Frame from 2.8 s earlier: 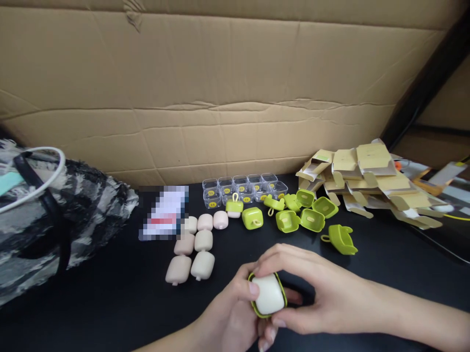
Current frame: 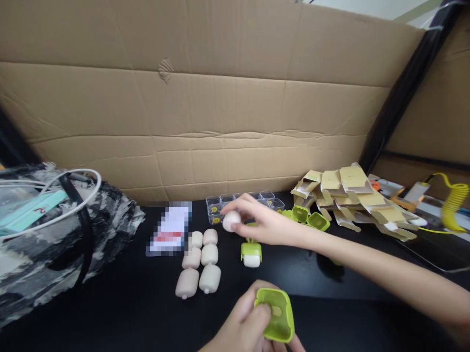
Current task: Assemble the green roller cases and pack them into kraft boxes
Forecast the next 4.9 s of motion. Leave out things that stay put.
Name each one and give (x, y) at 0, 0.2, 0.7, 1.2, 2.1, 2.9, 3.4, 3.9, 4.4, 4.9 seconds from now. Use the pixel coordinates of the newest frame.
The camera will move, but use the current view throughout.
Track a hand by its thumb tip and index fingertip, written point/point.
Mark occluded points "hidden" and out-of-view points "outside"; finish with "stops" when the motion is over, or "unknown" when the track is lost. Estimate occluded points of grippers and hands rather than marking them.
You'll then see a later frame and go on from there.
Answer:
pale pink roller: (231, 221) (269, 230) (279, 300) (282, 307) (276, 294) (276, 249) stops
green roller case: (275, 314) (274, 298) (267, 299) (269, 302) (267, 300) (276, 240) stops
white roller: (210, 279) (210, 279) (210, 279) (210, 279) (210, 279) (210, 279) (210, 279) (210, 279) (210, 279) (225, 264)
green roller case: (308, 231) (308, 231) (308, 231) (308, 231) (308, 231) (307, 227) (309, 225) (288, 314) (277, 327) (282, 314)
left hand: (278, 299)/(282, 298) (266, 292)/(280, 276) (263, 293)/(279, 284) (271, 298)/(270, 295) (263, 295)/(280, 286) (272, 326)/(289, 293) (274, 315)/(291, 296) (281, 300)/(283, 277) (278, 314)/(287, 300) (273, 300)/(296, 304)
right hand: (237, 227)/(223, 217) (267, 230)/(253, 222) (276, 328)/(261, 295) (284, 330)/(266, 314) (281, 338)/(256, 288) (298, 227)/(289, 220) (315, 227)/(305, 217) (281, 281)/(279, 288) (224, 287)/(205, 273) (229, 280)/(225, 266)

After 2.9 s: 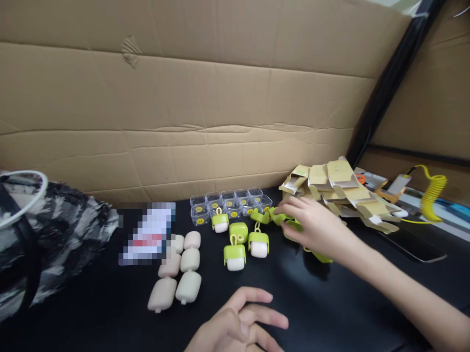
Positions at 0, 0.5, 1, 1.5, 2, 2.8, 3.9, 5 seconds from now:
white roller: (189, 286) (189, 286) (189, 286) (188, 289) (202, 274) (255, 308) (261, 321) (281, 248)
green roller case: (292, 226) (296, 223) (267, 328) (256, 342) (260, 331) (240, 313) (244, 326) (271, 245)
left hand: (250, 342)/(270, 302) (252, 329)/(272, 305) (259, 313)/(266, 282) (258, 327)/(269, 307) (251, 314)/(277, 314) (244, 295)/(261, 290) (250, 306)/(253, 306) (262, 331)/(276, 309)
right hand: (283, 227)/(275, 220) (301, 226)/(291, 216) (261, 290)/(259, 298) (202, 297)/(181, 284) (204, 293)/(200, 278) (258, 327)/(247, 313) (255, 333)/(252, 327) (282, 259)/(277, 249)

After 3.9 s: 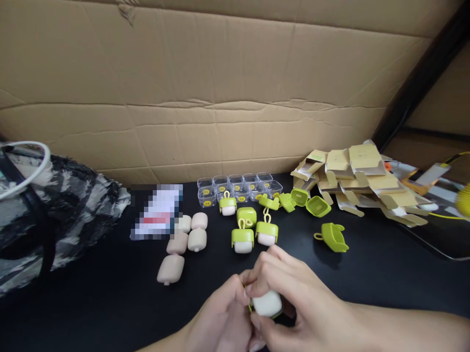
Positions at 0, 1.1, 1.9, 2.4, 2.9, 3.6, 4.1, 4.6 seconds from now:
white roller: (267, 302) (291, 233) stops
green roller case: (251, 307) (281, 230) stops
white roller: (197, 240) (197, 240) (197, 240) (197, 240) (205, 244) (249, 241) (263, 300) (266, 297)
green roller case: (269, 202) (269, 202) (269, 209) (263, 297) (269, 332) (263, 290) (249, 301) (252, 303)
left hand: (257, 288)/(260, 288) (269, 312)/(283, 292) (251, 274)/(265, 258) (271, 297)/(276, 278) (277, 323)/(284, 319) (252, 276)/(279, 284) (248, 283)/(262, 293) (253, 284)/(261, 307)
right hand: (261, 313)/(259, 308) (291, 244)/(287, 234) (278, 224)/(279, 223) (259, 264)/(249, 264) (213, 247)/(208, 246) (259, 263)/(239, 244) (274, 310)/(248, 302) (261, 318)/(247, 301)

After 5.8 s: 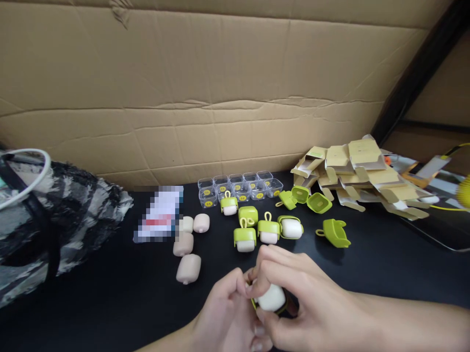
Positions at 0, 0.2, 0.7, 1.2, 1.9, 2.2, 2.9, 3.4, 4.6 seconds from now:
white roller: (272, 297) (270, 295) (287, 242) (270, 205) (268, 210) stops
green roller case: (255, 302) (255, 301) (267, 243) (263, 224) (259, 210) stops
pale pink roller: (189, 269) (189, 269) (189, 269) (189, 269) (189, 269) (189, 269) (190, 273) (243, 234) (273, 303)
green roller case: (288, 199) (288, 199) (288, 199) (289, 193) (291, 184) (278, 280) (267, 303) (278, 298) (259, 311)
left hand: (256, 284)/(262, 288) (254, 286)/(262, 295) (246, 279)/(274, 275) (249, 289)/(276, 278) (252, 286)/(276, 275) (257, 270)/(280, 269) (280, 301)/(279, 297) (262, 294)/(283, 280) (263, 295)/(266, 300)
right hand: (268, 315)/(258, 303) (265, 312)/(256, 303) (279, 257)/(273, 236) (266, 207)/(263, 206) (287, 198)/(289, 187) (280, 317)/(268, 273) (213, 270)/(187, 266) (246, 256)/(232, 229) (271, 318)/(259, 309)

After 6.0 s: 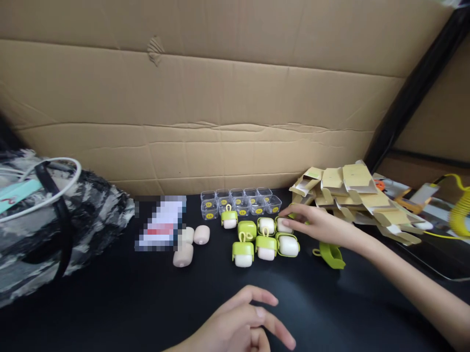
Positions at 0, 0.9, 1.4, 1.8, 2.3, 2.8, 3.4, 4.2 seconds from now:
pale pink roller: (202, 235) (202, 235) (201, 236) (207, 236) (261, 302) (260, 305) (260, 309) (272, 325)
green roller case: (292, 236) (279, 317) (262, 333) (259, 324) (246, 306) (248, 313) (248, 318) (256, 329)
left hand: (268, 309)/(272, 304) (260, 309)/(265, 271) (273, 320)/(277, 313) (272, 318)/(274, 307) (243, 292)/(263, 290) (248, 298)/(256, 312) (247, 300)/(255, 317) (259, 319)/(261, 320)
right hand: (285, 219)/(281, 217) (276, 291)/(275, 294) (216, 239)/(205, 238) (214, 240)/(207, 237) (264, 324)/(247, 295) (264, 311)/(245, 291) (266, 315)/(243, 294) (267, 337)/(256, 327)

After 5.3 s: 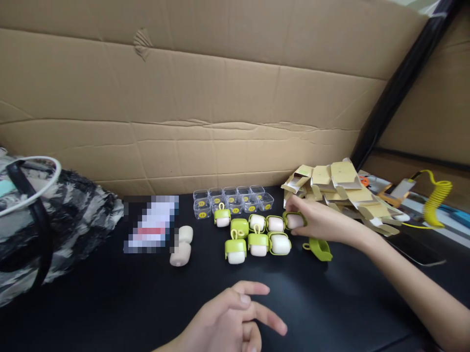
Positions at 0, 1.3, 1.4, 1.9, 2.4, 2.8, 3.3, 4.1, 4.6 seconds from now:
pale pink roller: (295, 222) (295, 236) stops
green roller case: (286, 220) (293, 228) stops
pale pink roller: (180, 254) (180, 254) (180, 254) (179, 261) (252, 289) (253, 294) (257, 301) (259, 308) (259, 306)
green roller case: hidden (256, 310) (254, 313) (252, 318) (243, 309) (239, 298) (243, 300) (243, 304) (245, 307)
left hand: (249, 299)/(267, 292) (263, 299)/(269, 289) (264, 301)/(268, 295) (243, 298)/(267, 297) (240, 289)/(259, 291) (239, 286)/(252, 295) (243, 294)/(254, 285) (250, 287)/(254, 301) (250, 287)/(256, 301)
right hand: (298, 226)/(288, 215) (259, 287)/(266, 281) (247, 263)/(250, 263) (181, 257)/(176, 262) (256, 322)/(241, 274) (254, 312)/(237, 286) (260, 312)/(241, 308) (264, 320)/(249, 316) (259, 320)/(244, 313)

